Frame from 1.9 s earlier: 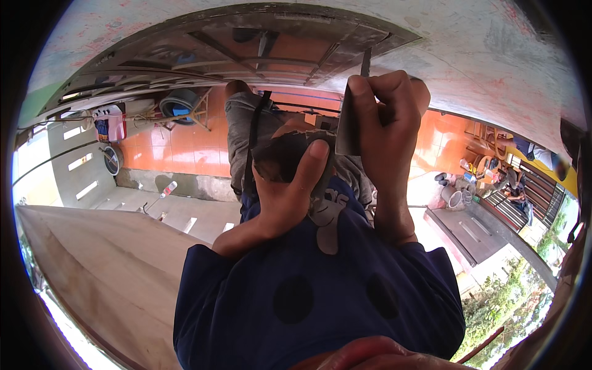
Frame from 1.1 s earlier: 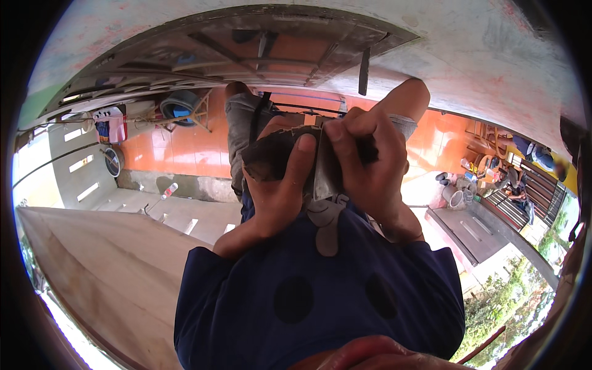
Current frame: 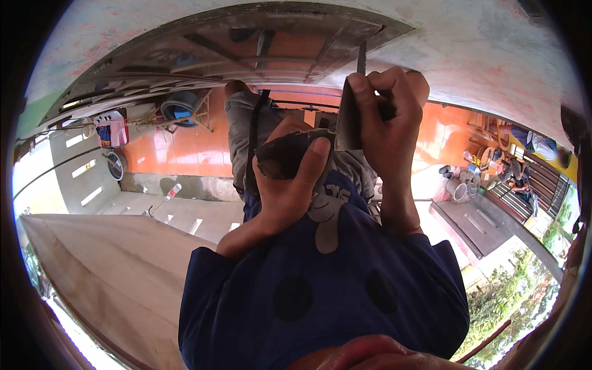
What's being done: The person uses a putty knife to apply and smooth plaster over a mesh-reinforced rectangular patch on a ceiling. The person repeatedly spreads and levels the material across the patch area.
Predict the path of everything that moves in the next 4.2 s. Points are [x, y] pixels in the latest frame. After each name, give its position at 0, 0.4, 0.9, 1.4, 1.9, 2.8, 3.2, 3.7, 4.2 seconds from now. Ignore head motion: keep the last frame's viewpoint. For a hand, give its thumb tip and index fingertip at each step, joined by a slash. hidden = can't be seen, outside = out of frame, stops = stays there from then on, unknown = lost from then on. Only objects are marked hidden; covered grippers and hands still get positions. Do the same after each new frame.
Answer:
metal putty knife with wooden handle: [349, 120] [341, 137] [315, 135] [284, 96] [286, 100] [291, 112] [285, 115] [292, 120] [273, 84]
dark sandpaper sheet: [290, 154] [288, 152] [275, 110] [258, 64] [253, 82] [256, 77] [247, 82] [263, 84] [251, 67]
left hand: [323, 144]/[319, 141] [321, 140]/[316, 139] [253, 82]/[271, 83] [233, 52]/[251, 51] [239, 68]/[239, 70] [266, 91]/[257, 74] [254, 87]/[250, 75] [265, 99]/[267, 80] [231, 53]/[249, 59]
right hand: [350, 82]/[363, 97] [345, 101]/[356, 111] [304, 91]/[303, 100] [256, 74]/[271, 66] [262, 64]/[270, 61] [265, 75]/[263, 72] [263, 72]/[271, 59] [257, 83]/[260, 76] [243, 52]/[246, 54]

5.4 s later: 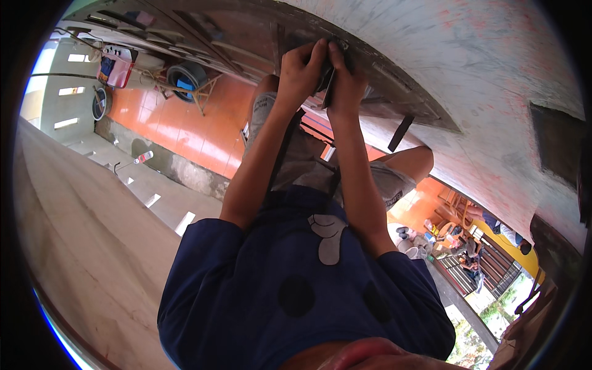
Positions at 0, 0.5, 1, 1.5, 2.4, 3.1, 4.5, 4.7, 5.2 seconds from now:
metal putty knife with wooden handle: [328, 89] [318, 81] [325, 87] [322, 84] [328, 85] [337, 149] [383, 183] [419, 188] [511, 172]
dark sandpaper sheet: [322, 74] [314, 64] [323, 63] [317, 67] [319, 65] [324, 55] stops
left hand: [322, 42]/[324, 55] [309, 33]/[314, 46] [314, 33]/[316, 43] [315, 36]/[306, 46] [318, 36]/[318, 44] [300, 49]/[315, 52] [340, 155]/[352, 140] [372, 187]/[392, 156] [463, 230]/[485, 158]
right hand: [335, 47]/[333, 45] [324, 38]/[323, 38] [336, 43]/[328, 51] [332, 42]/[330, 42] [337, 45]/[335, 42] [342, 121]/[336, 119] [426, 150]/[402, 145] [477, 146]/[466, 137] [532, 154]/[557, 162]

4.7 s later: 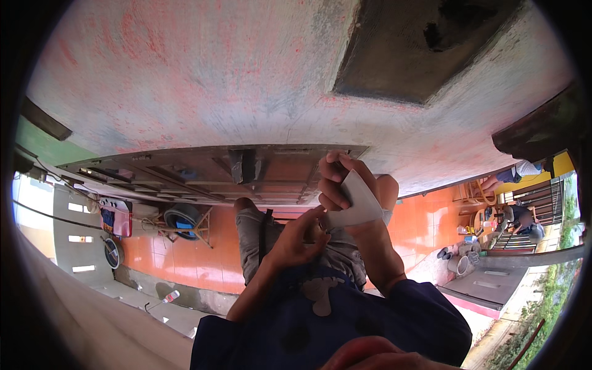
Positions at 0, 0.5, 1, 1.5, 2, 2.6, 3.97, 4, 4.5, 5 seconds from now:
metal putty knife with wooden handle: [344, 215] [341, 154] [420, 99] [521, 55] [522, 50] [528, 47] [540, 45] [539, 44] [528, 63] [448, 16]
left hand: [324, 236]/[323, 206] [324, 219]/[337, 161] [404, 156]/[409, 100] [519, 89]/[504, 50] [533, 77]/[509, 37] [542, 77]/[517, 35] [556, 62]/[533, 25] [556, 64]/[533, 27] [534, 92]/[512, 66] [449, 95]/[426, 59]
right hand: [348, 155]/[330, 158] [365, 120]/[360, 106] [395, 33]/[422, 32] outside/[523, 12] unknown

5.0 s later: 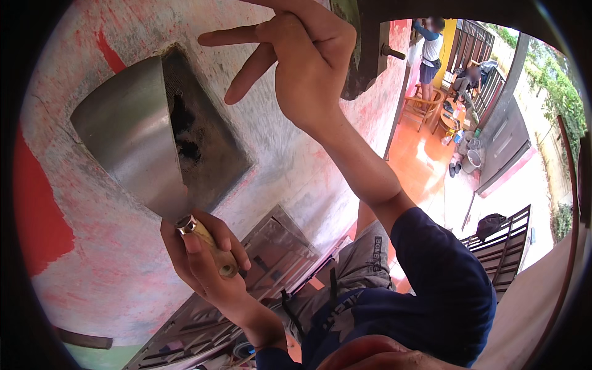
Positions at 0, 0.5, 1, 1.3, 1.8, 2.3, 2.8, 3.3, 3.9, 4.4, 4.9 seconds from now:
metal putty knife with wooden handle: [157, 180] [115, 219] [116, 212] [108, 199] [124, 180] [131, 178] [130, 176] [129, 175] [132, 180] [127, 154] [136, 166]
left hand: [179, 232]/[184, 195] [148, 268]/[118, 231] [137, 252]/[96, 219] [124, 233]/[89, 194] [139, 215]/[103, 176] [140, 206]/[110, 167] [141, 205]/[113, 171] [129, 202]/[106, 163] [139, 212]/[114, 173] [139, 192]/[111, 151] [146, 194]/[119, 154]
right hand: [264, 17]/outside [192, 111]/[161, 101] [154, 163]/[144, 152] [111, 132]/[117, 164] [109, 119]/[105, 152] [109, 112]/[106, 138] [109, 114]/[109, 146] [110, 115]/[111, 147] [111, 118]/[109, 142] [111, 104]/[109, 127] [111, 111]/[111, 133]

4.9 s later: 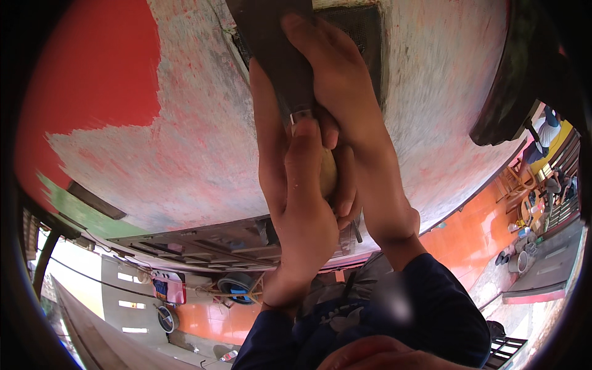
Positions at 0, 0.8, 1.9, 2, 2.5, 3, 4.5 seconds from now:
metal putty knife with wooden handle: [294, 88] [292, 69] [289, 51] [297, 74] [294, 100] [296, 95] [293, 77]
left hand: [308, 125]/[276, 65] [309, 115]/[271, 56] [290, 97]/[260, 42] [318, 123]/[266, 58] [317, 158]/[262, 95] [325, 147]/[263, 84] [333, 131]/[260, 71]
right hand: [291, 20]/[273, 40] [294, 5]/[272, 28] outside/[278, 15] outside/[284, 19] [289, 22]/[265, 49] [284, 8]/[267, 26] outside/[257, 19]

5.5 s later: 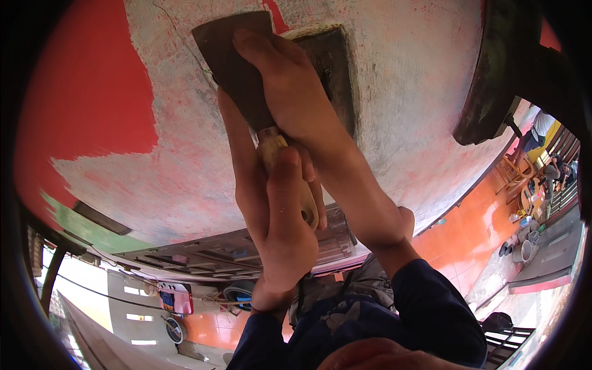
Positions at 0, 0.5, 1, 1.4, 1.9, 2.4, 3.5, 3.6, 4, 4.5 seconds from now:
metal putty knife with wooden handle: [256, 109] [249, 102] [230, 65] [252, 111] [239, 76] [249, 94] [253, 66] [252, 58] [265, 75] [270, 75]
left hand: [282, 155]/[244, 94] [282, 147]/[243, 85] [275, 129]/[226, 52] [278, 139]/[245, 91] [269, 126]/[231, 60] [270, 155]/[234, 86] [280, 119]/[250, 46] [284, 122]/[253, 51] [286, 119]/[249, 52] [293, 113]/[262, 46]
right hand: [240, 28]/[224, 45] [232, 29]/[218, 46] [217, 6]/[206, 26] [244, 21]/[222, 42] [226, 10]/[215, 26] [248, 26]/[226, 47] [242, 2]/[230, 23] [241, 0]/[230, 21] [246, 8]/[238, 29] outside/[230, 17]

